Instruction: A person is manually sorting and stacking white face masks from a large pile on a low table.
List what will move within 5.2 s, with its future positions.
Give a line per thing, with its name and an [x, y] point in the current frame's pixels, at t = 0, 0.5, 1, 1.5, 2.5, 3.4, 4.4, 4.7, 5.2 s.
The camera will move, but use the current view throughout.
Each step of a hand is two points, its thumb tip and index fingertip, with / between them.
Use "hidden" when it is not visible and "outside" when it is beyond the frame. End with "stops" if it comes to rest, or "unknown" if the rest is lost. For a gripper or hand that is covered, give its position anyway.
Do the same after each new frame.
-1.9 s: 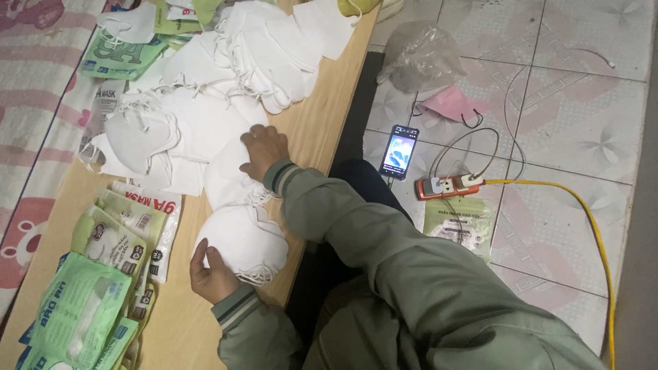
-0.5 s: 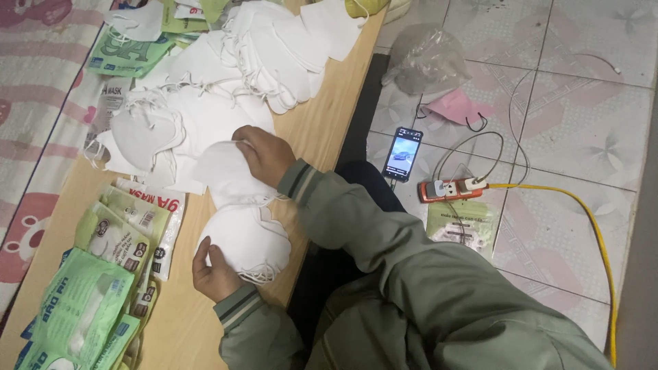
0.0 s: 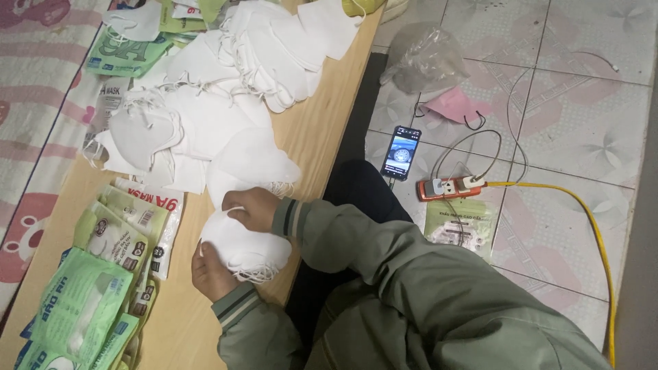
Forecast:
white face mask: [250, 166] [250, 166] [250, 166] [240, 171] [243, 239] [243, 239] hidden hidden hidden
white face mask: hidden hidden hidden hidden [234, 175] [228, 180] [246, 237] stops
white face mask: hidden hidden hidden hidden hidden hidden [239, 172] [240, 170] [225, 169]
left hand: [203, 246]/[205, 237] [214, 241]/[201, 235] [213, 243]/[206, 236] [209, 243]/[203, 238] [201, 244]/[203, 243] [213, 243]/[188, 239] [211, 246]/[204, 240] stops
right hand: [233, 213]/[227, 208] [249, 164]/[249, 133] [254, 156]/[255, 117] [250, 139]/[248, 132] [242, 172]/[238, 146] [227, 163]/[222, 158] [252, 176]/[250, 152] [250, 168]/[247, 163] [243, 166]/[241, 162]

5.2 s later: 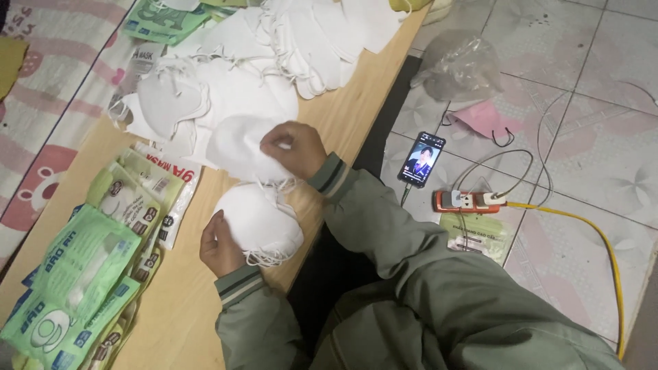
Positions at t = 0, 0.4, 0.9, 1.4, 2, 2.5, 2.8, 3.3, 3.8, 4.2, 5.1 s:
white face mask: [249, 148] [250, 219] [250, 218] [250, 218] hidden hidden hidden hidden hidden hidden hidden
white face mask: hidden [267, 151] [262, 154] [250, 144] [251, 215] [251, 215] [251, 215] hidden hidden hidden hidden
white face mask: hidden hidden hidden hidden [269, 149] [263, 152] [244, 155] [254, 214] [254, 214] [254, 214] hidden
white face mask: hidden hidden hidden hidden hidden hidden hidden [270, 152] [262, 151] [264, 137] [254, 213]
left hand: [216, 219]/[218, 213] [215, 221]/[219, 219] [219, 222]/[209, 219] [209, 227]/[192, 222] [223, 221]/[182, 220] [222, 223]/[214, 215] [209, 222]/[214, 214] [219, 221]/[204, 216] [221, 223]/[213, 215] stops
right hand: [266, 147]/[264, 143] [252, 195]/[253, 191] [282, 157]/[280, 138] [274, 143]/[276, 134] [265, 177]/[265, 170] [284, 156]/[282, 143] [269, 159]/[269, 148] [264, 193]/[265, 189] [282, 161]/[281, 145] [281, 149]/[280, 141] [278, 159]/[277, 142]

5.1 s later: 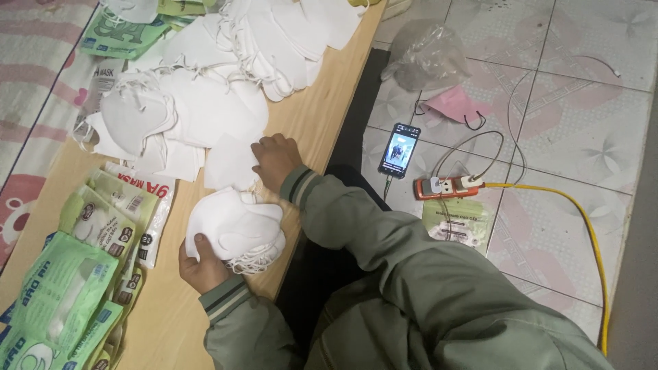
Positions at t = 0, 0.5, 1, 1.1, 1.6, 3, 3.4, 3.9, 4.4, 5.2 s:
stack of white face masks: [236, 232] [236, 232] [236, 232] [236, 232] [236, 232] [236, 232] [236, 232] [236, 232] [239, 227] [243, 180]
white face mask: [233, 162] [234, 161] [217, 218] [221, 224] [236, 224] [236, 224] [236, 224] hidden hidden hidden
white face mask: hidden hidden [238, 167] [238, 167] [238, 167] [239, 168] [214, 186] [231, 224] [177, 264] [222, 244]
left hand: [196, 236]/[194, 231] [197, 236]/[189, 230] [167, 245]/[191, 219] [183, 237]/[190, 224] [196, 235]/[193, 232] [197, 236]/[194, 232] [193, 237]/[195, 234] [199, 233]/[191, 227] [149, 281]/[144, 268] [187, 256]/[185, 245]
right hand: [254, 166]/[251, 149] [255, 153]/[253, 148] [242, 203]/[239, 193] [240, 214]/[236, 205] [254, 163]/[252, 147] [260, 149]/[258, 144] [252, 166]/[242, 160] [244, 210]/[236, 210] [233, 245]/[221, 217] [251, 223]/[236, 182]

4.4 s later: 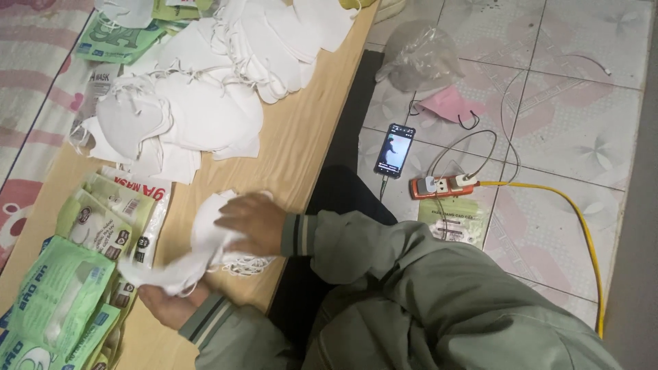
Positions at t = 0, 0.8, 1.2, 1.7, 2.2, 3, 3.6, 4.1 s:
stack of white face masks: [235, 231] [239, 184] [234, 186] stops
white face mask: [175, 269] [219, 249] [227, 245] [225, 244] hidden hidden hidden hidden
white face mask: hidden hidden [235, 177] [222, 171] [223, 240] [230, 241] hidden hidden
white face mask: hidden hidden hidden hidden [233, 182] [229, 180] [211, 242] [216, 243]
left hand: [147, 287]/[142, 274] [184, 262]/[182, 250] [192, 257]/[190, 249] [195, 253]/[194, 246] [191, 254]/[189, 246] [190, 255]/[183, 245] [159, 262]/[178, 253] [183, 255]/[161, 249]
right hand: [230, 249]/[218, 222] [248, 227]/[233, 187] [245, 182]/[243, 147] [235, 168]/[235, 148] [231, 235]/[230, 214] [254, 184]/[244, 156] [226, 230]/[225, 216] [240, 193]/[235, 161]

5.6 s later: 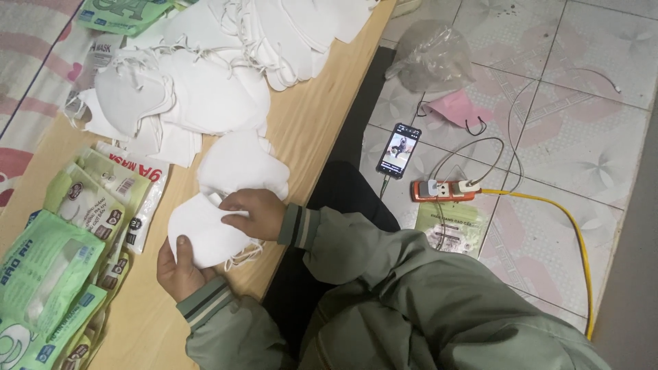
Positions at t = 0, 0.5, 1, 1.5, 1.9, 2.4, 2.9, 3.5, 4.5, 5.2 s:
white face mask: [242, 163] [242, 163] [232, 163] [204, 203] [210, 224] [215, 228] [215, 228] hidden hidden hidden
white face mask: hidden hidden hidden hidden [239, 162] [239, 162] [223, 169] [219, 223] hidden hidden
white face mask: hidden hidden hidden hidden hidden hidden hidden [220, 180] [191, 217] [209, 232]
left hand: [179, 243]/[176, 232] [180, 242]/[170, 230] [180, 242]/[173, 231] [146, 255]/[172, 231] [179, 239]/[168, 232] [175, 247]/[165, 241] [161, 249]/[164, 244] [167, 250]/[161, 248] [126, 258]/[157, 242] [171, 245]/[168, 245]
right hand: [226, 220]/[224, 208] [244, 181]/[241, 149] [252, 163]/[249, 163] [228, 203]/[225, 203] [222, 207]/[224, 207] [247, 179]/[246, 150] [228, 181]/[230, 167] [230, 190]/[230, 167] [211, 214]/[210, 210] [248, 168]/[247, 144]

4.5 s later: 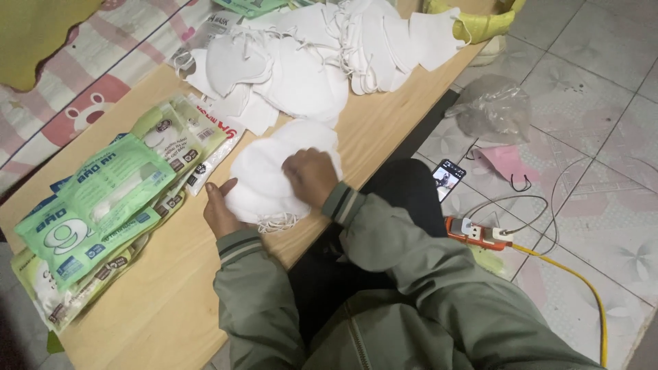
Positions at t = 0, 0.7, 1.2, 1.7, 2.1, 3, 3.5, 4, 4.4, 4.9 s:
white face mask: [267, 170] [273, 190] [273, 190] hidden hidden hidden hidden hidden hidden hidden
white face mask: [306, 140] [306, 140] [300, 148] [278, 186] [278, 187] [269, 188] [270, 187] [269, 196] [273, 195] hidden
white face mask: hidden hidden hidden [318, 141] [318, 141] [318, 141] [318, 141] [318, 141] [311, 143] [282, 199]
left hand: [209, 184]/[232, 182] [239, 191]/[236, 190] [239, 191]/[232, 183] [246, 185]/[244, 179] [246, 184]/[242, 178] [239, 183]/[242, 184] [247, 181]/[248, 171] [240, 193]/[239, 188] [241, 193]/[239, 188] [258, 193]/[234, 183]
right hand: [287, 170]/[286, 167] [325, 145]/[330, 125] [325, 130]/[322, 124] [296, 166]/[294, 158] [296, 168]/[295, 159] [317, 153]/[314, 143] [317, 149]/[325, 126] [327, 145]/[336, 120] [327, 131]/[331, 122] [298, 171]/[298, 159]

